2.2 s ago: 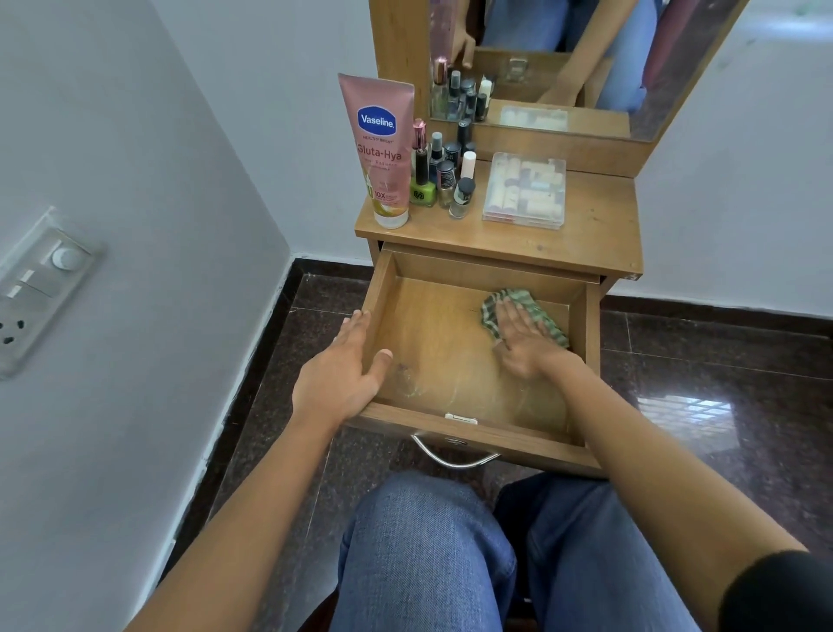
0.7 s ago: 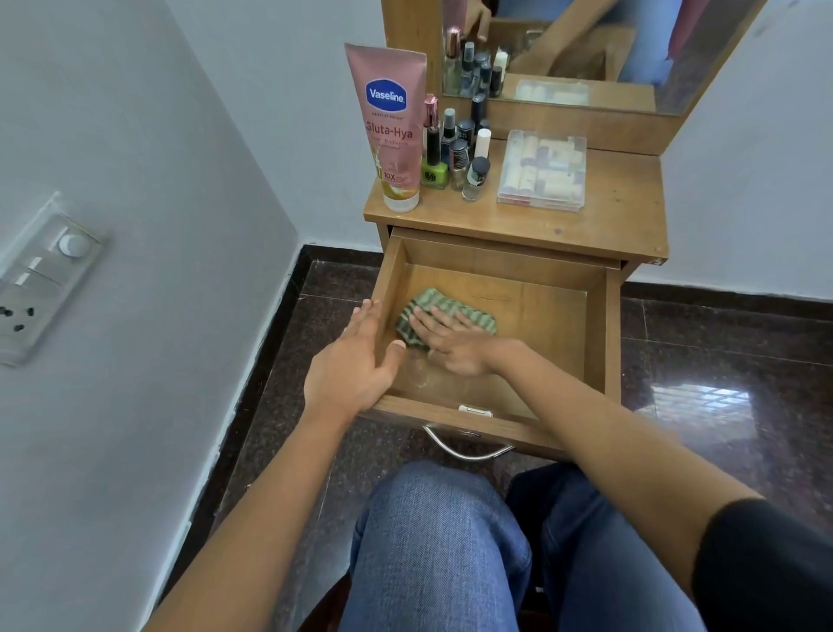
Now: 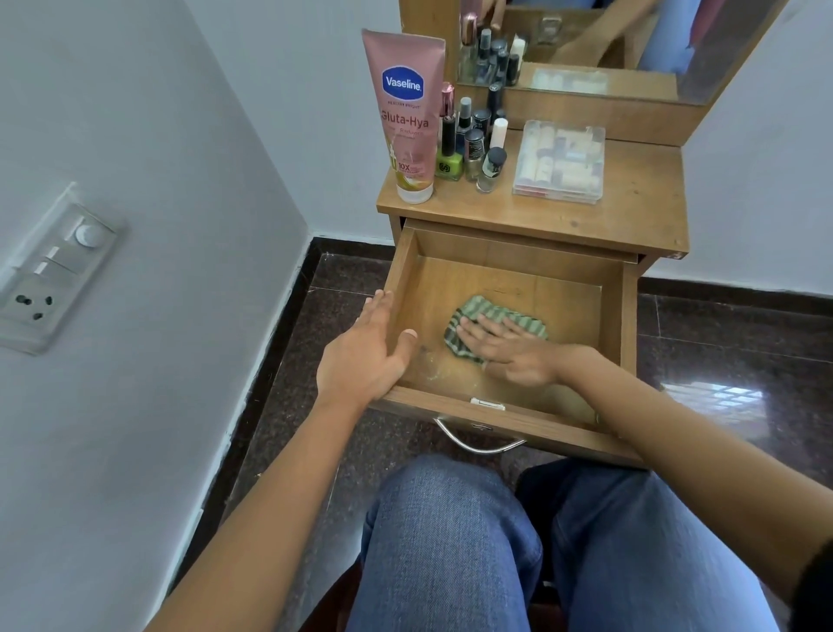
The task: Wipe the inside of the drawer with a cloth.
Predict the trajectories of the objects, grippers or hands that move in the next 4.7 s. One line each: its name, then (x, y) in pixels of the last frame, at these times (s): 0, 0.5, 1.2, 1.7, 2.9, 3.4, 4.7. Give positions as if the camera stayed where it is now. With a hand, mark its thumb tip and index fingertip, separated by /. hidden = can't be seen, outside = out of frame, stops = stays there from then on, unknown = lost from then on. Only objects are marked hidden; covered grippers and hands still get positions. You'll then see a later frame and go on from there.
green checked cloth: (492, 328) (468, 296) (441, 317) (481, 347) (429, 352) (483, 363) (429, 351)
left hand: (408, 325)/(388, 285) (405, 327)/(388, 286) (390, 331)/(388, 291) (387, 330)/(386, 292) (389, 329)/(387, 289) (390, 327)/(384, 287) (397, 330)/(393, 292)
right hand: (480, 360)/(458, 324) (458, 325)/(438, 293) (438, 344)/(408, 315) (485, 376)/(446, 348) (439, 380)/(394, 369) (499, 391)/(452, 386) (452, 372)/(404, 375)

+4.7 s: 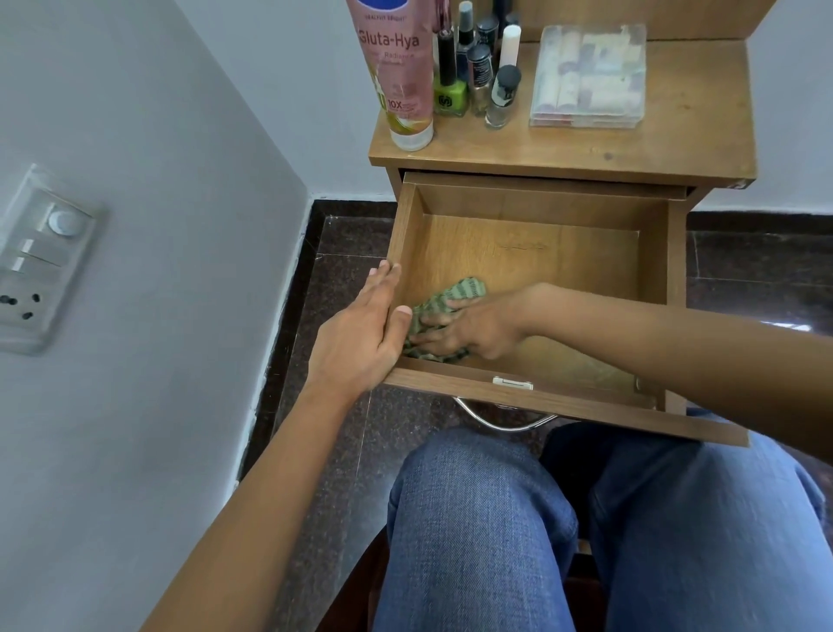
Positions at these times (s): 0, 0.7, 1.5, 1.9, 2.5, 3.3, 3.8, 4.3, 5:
green checked cloth: (444, 319) (530, 334) (461, 324) (512, 329) (436, 316) (441, 319) (472, 321) (439, 315) (459, 245)
right hand: (471, 341)/(417, 347) (577, 354)/(503, 359) (502, 346)/(434, 347) (554, 347)/(489, 360) (459, 334)/(409, 344) (473, 340)/(413, 346) (523, 333)/(453, 356) (458, 334)/(410, 343) (481, 274)/(422, 246)

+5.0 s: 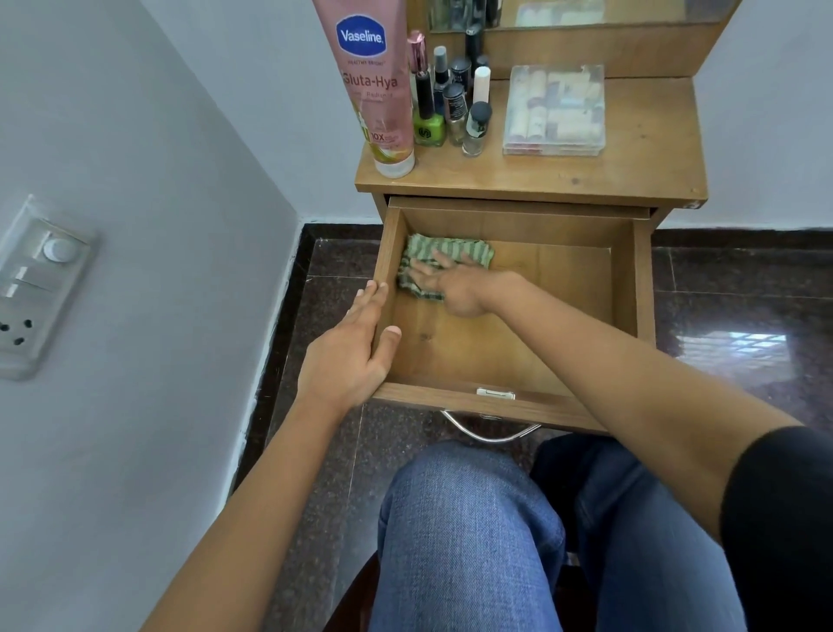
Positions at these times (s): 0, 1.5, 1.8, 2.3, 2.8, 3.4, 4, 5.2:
green checked cloth: (442, 265) (443, 269) (441, 258) (444, 257) (440, 267) (434, 265) (493, 269) (565, 275)
right hand: (464, 291)/(408, 266) (432, 319)/(413, 262) (437, 283)/(418, 240) (418, 271)/(421, 236) (422, 275)/(417, 239) (414, 277)/(413, 234) (469, 279)/(484, 240) (532, 280)/(560, 247)

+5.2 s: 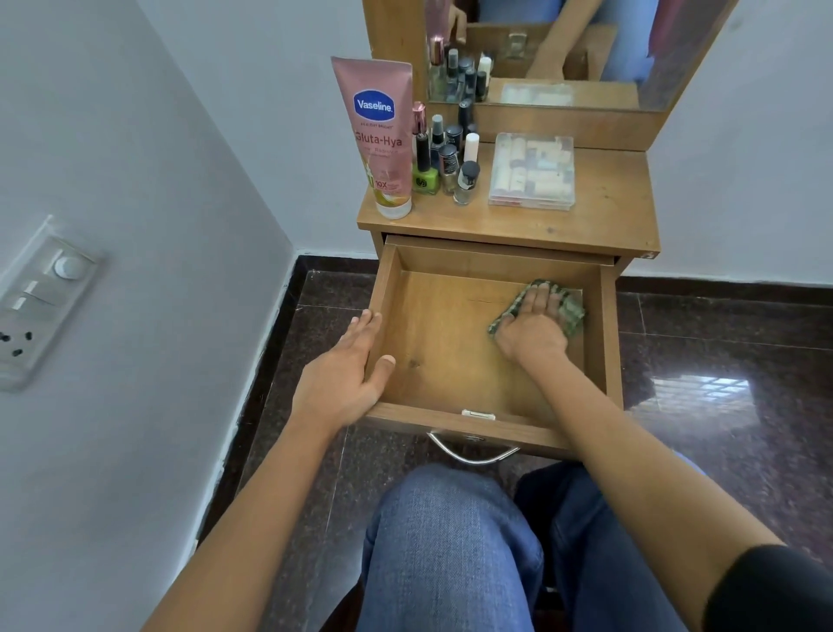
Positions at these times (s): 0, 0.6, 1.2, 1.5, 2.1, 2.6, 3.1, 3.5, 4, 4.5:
green checked cloth: (540, 311) (420, 303) (418, 361) (427, 320) (416, 356) (418, 352) (416, 369) (506, 381) (423, 365) (418, 366)
left hand: (388, 349)/(379, 305) (389, 350)/(380, 305) (387, 350)/(378, 305) (388, 352)/(379, 306) (385, 348)/(377, 306) (384, 346)/(376, 306) (381, 346)/(375, 307) (385, 345)/(376, 305) (378, 340)/(374, 306) (370, 332)/(370, 309)
right hand: (511, 314)/(536, 286) (410, 311)/(403, 276) (410, 374)/(385, 346) (430, 325)/(395, 296) (425, 371)/(384, 351) (428, 369)/(389, 337) (438, 387)/(380, 390) (523, 412)/(478, 403) (427, 389)/(380, 383) (412, 382)/(379, 380)

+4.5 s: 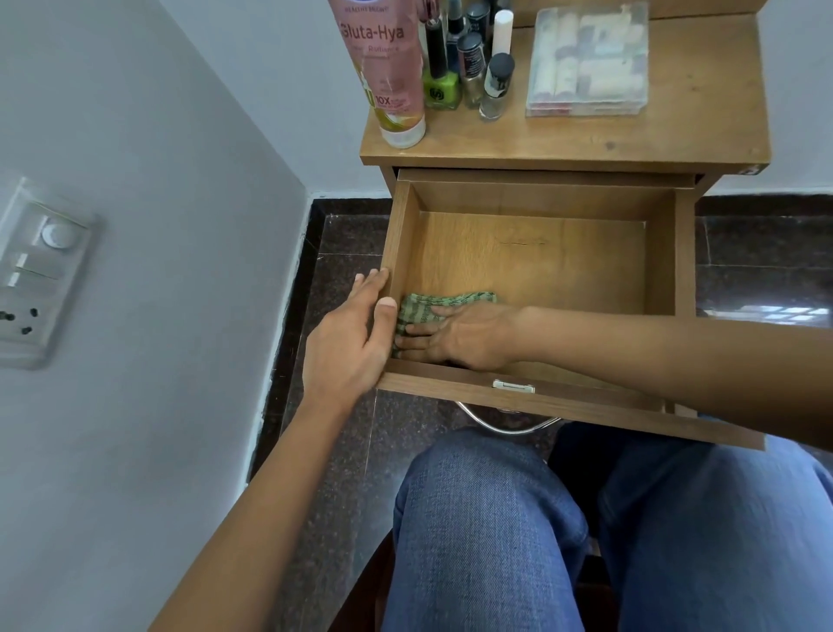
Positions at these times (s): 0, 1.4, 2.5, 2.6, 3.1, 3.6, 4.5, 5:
green checked cloth: (445, 326) (559, 342) (458, 260) (459, 249) (492, 242) (595, 274) (575, 281) (589, 251)
left hand: (384, 295)/(385, 264) (387, 301)/(385, 264) (395, 304)/(390, 263) (395, 301)/(390, 262) (394, 299)/(389, 260) (399, 303)/(391, 262) (605, 307)/(595, 246) (617, 266)/(612, 210)
right hand: (439, 345)/(402, 343) (600, 353)/(524, 374) (486, 275)/(420, 267) (489, 263)/(421, 252) (512, 264)/(460, 225) (572, 310)/(568, 245) (672, 250)/(719, 218) (672, 250)/(674, 235)

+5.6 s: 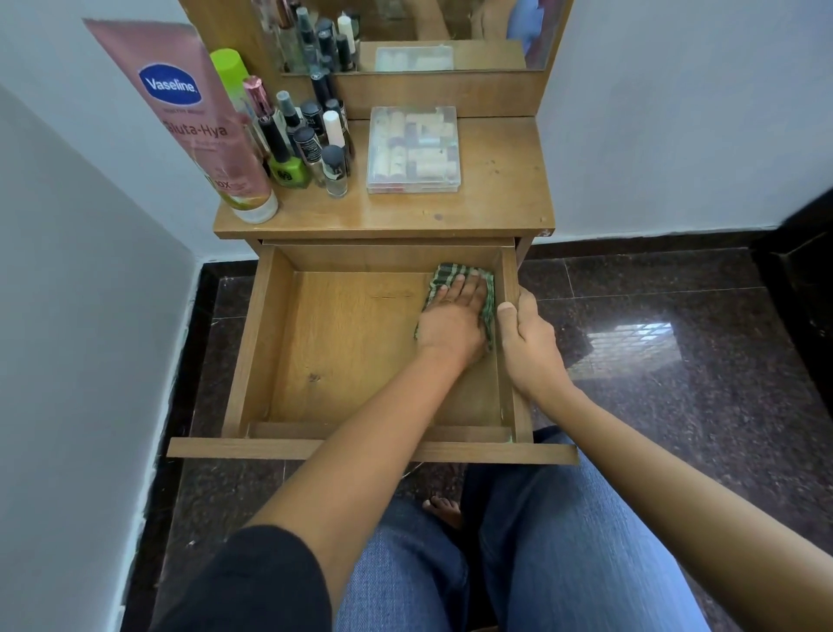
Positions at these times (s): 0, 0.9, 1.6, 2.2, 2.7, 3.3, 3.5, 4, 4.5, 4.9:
green checked cloth: (458, 302) (456, 305) (455, 343) (453, 342) (452, 346) (448, 385) (380, 381) (427, 384) (456, 368) (451, 308)
left hand: (477, 308)/(478, 268) (473, 314)/(480, 268) (452, 357)/(493, 335) (444, 363)/(493, 346) (443, 369)/(494, 351) (429, 399)/(485, 413) (355, 396)/(410, 409) (413, 402)/(463, 415) (439, 380)/(500, 380) (446, 329)/(490, 291)

